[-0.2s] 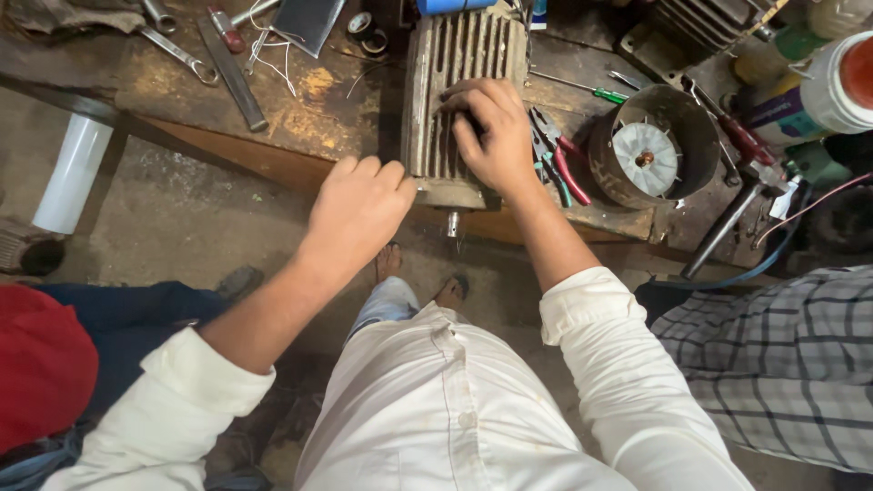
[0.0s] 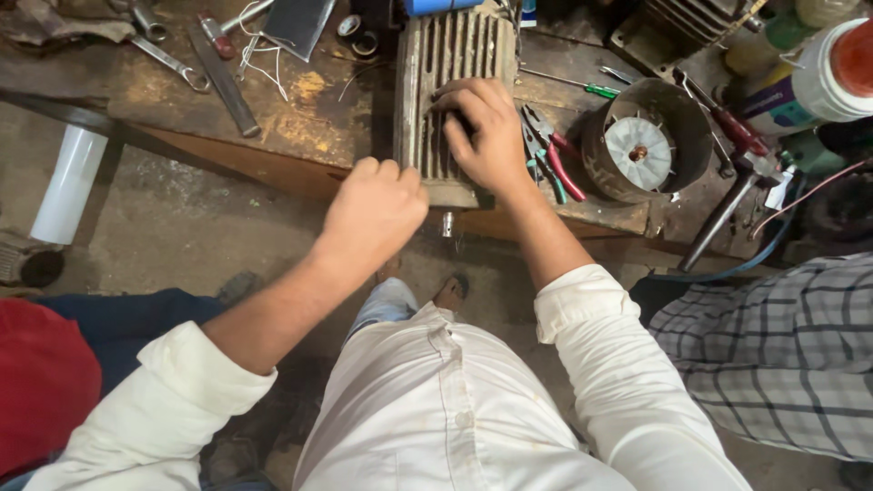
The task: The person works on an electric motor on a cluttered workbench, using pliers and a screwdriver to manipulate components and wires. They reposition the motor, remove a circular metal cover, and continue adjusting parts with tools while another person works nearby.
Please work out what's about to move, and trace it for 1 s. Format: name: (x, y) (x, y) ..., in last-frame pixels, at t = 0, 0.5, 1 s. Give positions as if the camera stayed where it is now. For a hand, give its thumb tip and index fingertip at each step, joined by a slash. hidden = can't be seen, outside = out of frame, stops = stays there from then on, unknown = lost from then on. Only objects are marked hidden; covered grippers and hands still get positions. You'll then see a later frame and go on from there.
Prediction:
left hand: (405, 203)/(402, 202) (380, 221)/(383, 216) (400, 203)/(398, 201)

